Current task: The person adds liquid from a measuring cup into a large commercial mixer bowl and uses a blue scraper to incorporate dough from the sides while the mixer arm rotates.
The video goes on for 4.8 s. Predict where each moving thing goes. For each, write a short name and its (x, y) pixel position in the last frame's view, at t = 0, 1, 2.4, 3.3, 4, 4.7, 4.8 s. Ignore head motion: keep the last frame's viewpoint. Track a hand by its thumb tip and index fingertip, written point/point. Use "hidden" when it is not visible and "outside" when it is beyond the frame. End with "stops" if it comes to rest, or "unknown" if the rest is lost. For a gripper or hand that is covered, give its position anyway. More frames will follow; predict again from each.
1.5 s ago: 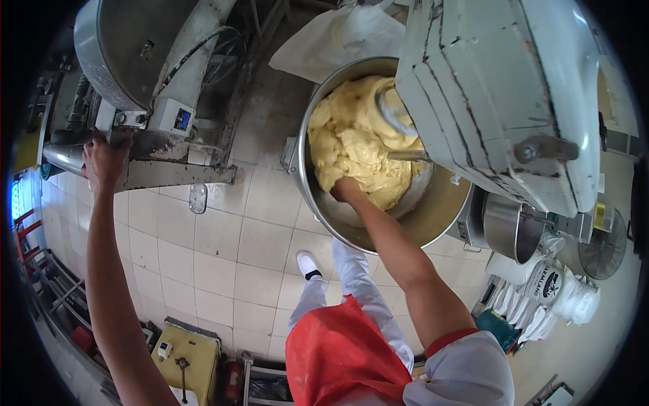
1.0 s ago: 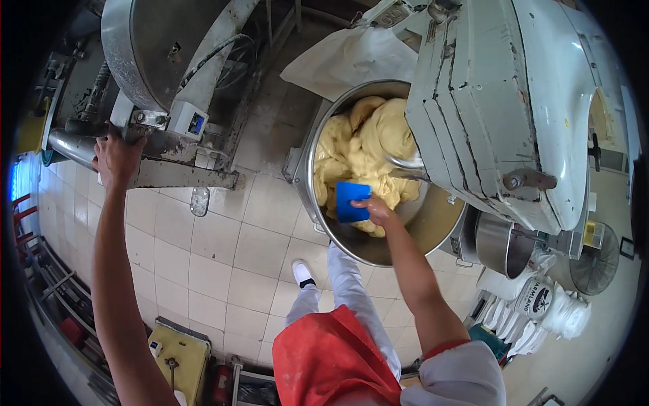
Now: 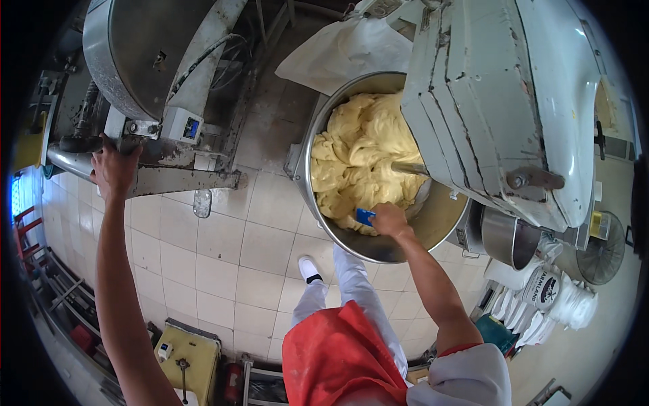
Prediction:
blue plastic scraper: (366, 217) (349, 165) (375, 185) (367, 195) (358, 217) (374, 214) (364, 206)
left hand: (135, 148)/(102, 132) (132, 150)/(100, 134) (138, 152)/(104, 134) (136, 151)/(111, 145) (142, 146)/(122, 150) (136, 151)/(108, 136) (135, 155)/(106, 139)
right hand: (376, 219)/(379, 218) (353, 171)/(351, 165) (383, 192)/(384, 187) (372, 203)/(370, 192) (363, 219)/(369, 202) (377, 220)/(381, 215) (367, 216)/(371, 216)

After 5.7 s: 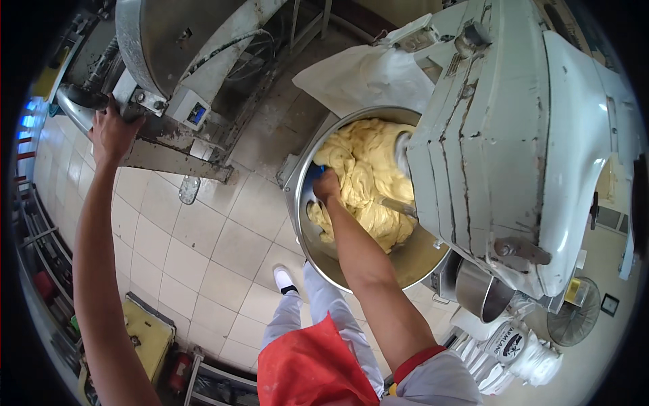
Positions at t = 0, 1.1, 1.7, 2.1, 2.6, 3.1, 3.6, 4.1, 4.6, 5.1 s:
blue plastic scraper: (319, 171) (572, 201) stops
yellow dough: (365, 183) (482, 295) (351, 198) (358, 200) (354, 193) (362, 194) (370, 202) (373, 192) (366, 200) (378, 197)
left hand: (135, 117)/(108, 92) (148, 122)/(127, 115) (139, 122)/(111, 95) (143, 126)/(116, 99) (139, 135)/(110, 112) (141, 124)/(113, 97) (143, 118)/(115, 91) (143, 119)/(115, 92) (145, 122)/(116, 96) (147, 118)/(119, 90)
right hand: (311, 179)/(318, 176) (567, 297)/(622, 221) (341, 227)/(358, 219) (366, 232)/(351, 225) (318, 169)/(316, 186) (319, 250)/(325, 242) (395, 228)/(381, 230) (324, 177)/(330, 180) (327, 226)/(331, 221) (389, 225)/(374, 226)

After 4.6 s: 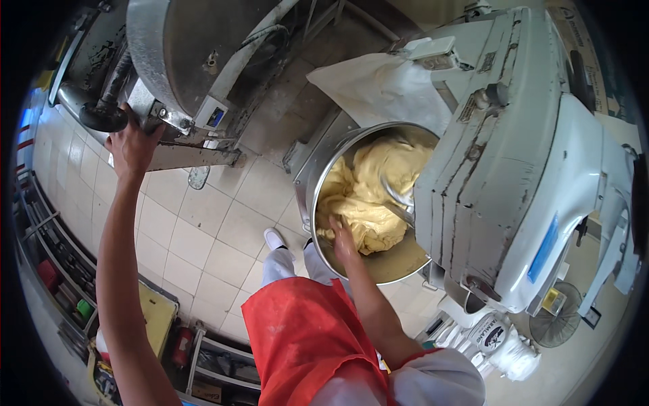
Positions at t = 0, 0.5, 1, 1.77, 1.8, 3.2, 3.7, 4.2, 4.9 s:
yellow dough: (369, 197) (379, 190) (375, 183) (376, 186) (378, 186) (369, 197) (372, 199) (371, 195) (379, 189)
right hand: (332, 220)/(335, 213) (387, 218)/(373, 216) (351, 193)/(352, 193) (382, 235)/(371, 236) (375, 229)/(363, 231) (371, 241)/(372, 239) (393, 226)/(374, 218) (317, 210)/(319, 206) (344, 231)/(351, 231)

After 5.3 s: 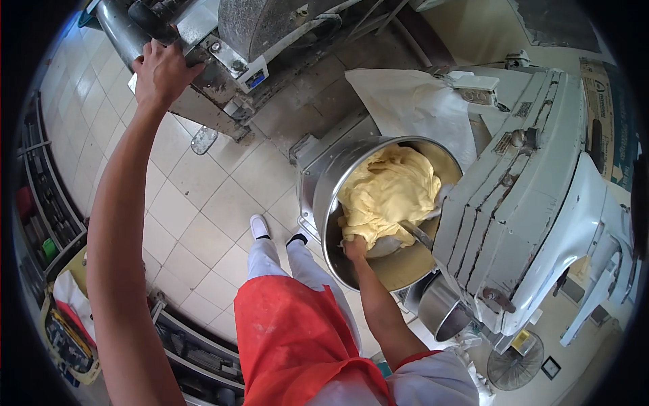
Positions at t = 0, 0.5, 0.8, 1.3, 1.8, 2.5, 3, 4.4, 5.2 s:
yellow dough: (387, 197) (387, 197) (387, 197) (378, 198) (374, 197) (376, 207) (379, 198) (379, 198) (381, 192)
left hand: (193, 66)/(174, 25) (198, 56)/(180, 35) (192, 62)/(172, 45) (198, 59)/(174, 42) (186, 74)/(162, 37) (190, 69)/(167, 30) (190, 75)/(167, 36) (189, 68)/(166, 56) (195, 68)/(175, 64)
right hand: (343, 242)/(352, 237) (375, 230)/(390, 225) (358, 239)/(379, 229) (369, 230)/(360, 222) (337, 192)/(338, 193) (320, 218)/(344, 216) (378, 253)/(393, 241) (370, 242)/(381, 238) (381, 202)/(367, 195)

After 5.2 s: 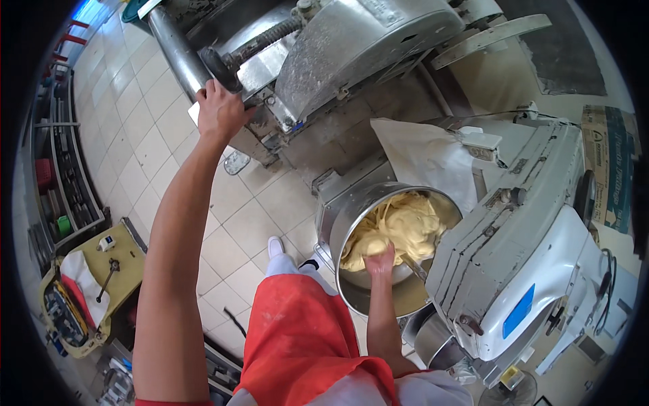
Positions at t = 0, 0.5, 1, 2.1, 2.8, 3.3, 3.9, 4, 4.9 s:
yellow dough: (392, 231) (388, 236) (383, 239) (392, 235) (389, 239) (388, 233) (382, 236) (393, 238) (381, 242)
left hand: (250, 107)/(232, 98) (256, 100)/(237, 86) (246, 106)/(228, 88) (247, 108)/(230, 68) (248, 106)/(233, 94) (246, 107)/(228, 92) (249, 110)/(231, 70) (252, 109)/(234, 67) (245, 111)/(227, 72)
right hand: (391, 240)/(380, 232) (351, 242)/(358, 246) (348, 256)/(364, 253) (373, 232)/(374, 235) (390, 283)/(392, 280) (393, 254)/(383, 243) (345, 245)/(349, 246) (348, 252)/(351, 256) (377, 281)/(376, 277)

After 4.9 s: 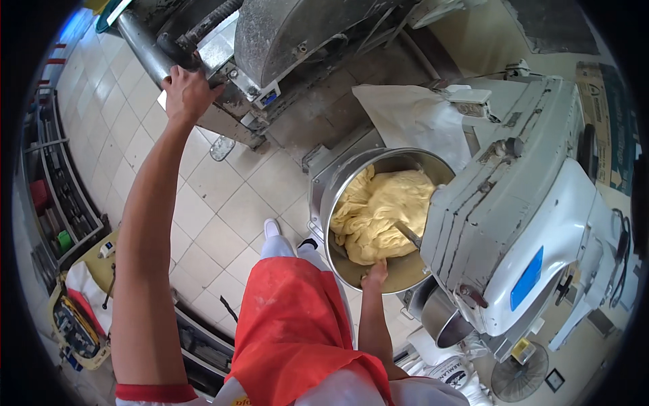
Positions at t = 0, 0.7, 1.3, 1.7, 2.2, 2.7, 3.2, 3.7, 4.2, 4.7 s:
yellow dough: (379, 214) (393, 204) (390, 207) (400, 212) (378, 227) stops
clear measuring cup with yellow liquid: (523, 350) (523, 350) (523, 350) (523, 350) (523, 350) (526, 368) (519, 364) (459, 375) (395, 310) (386, 314)
left hand: (218, 89)/(196, 54) (224, 83)/(205, 77) (219, 85)/(200, 76) (239, 71)/(217, 62) (220, 76)/(199, 60) (199, 110)/(190, 72) (202, 149)/(184, 134) (222, 80)/(190, 59) (210, 86)/(189, 62) (214, 84)/(190, 61)
right hand: (377, 255)/(377, 251) (369, 201)/(363, 202) (376, 224)/(383, 227) (344, 231)/(353, 225) (414, 313)/(416, 306) (523, 359)/(527, 360) (521, 352)/(522, 355) (458, 342)/(463, 341) (411, 281)/(418, 278) (401, 281)/(407, 275)

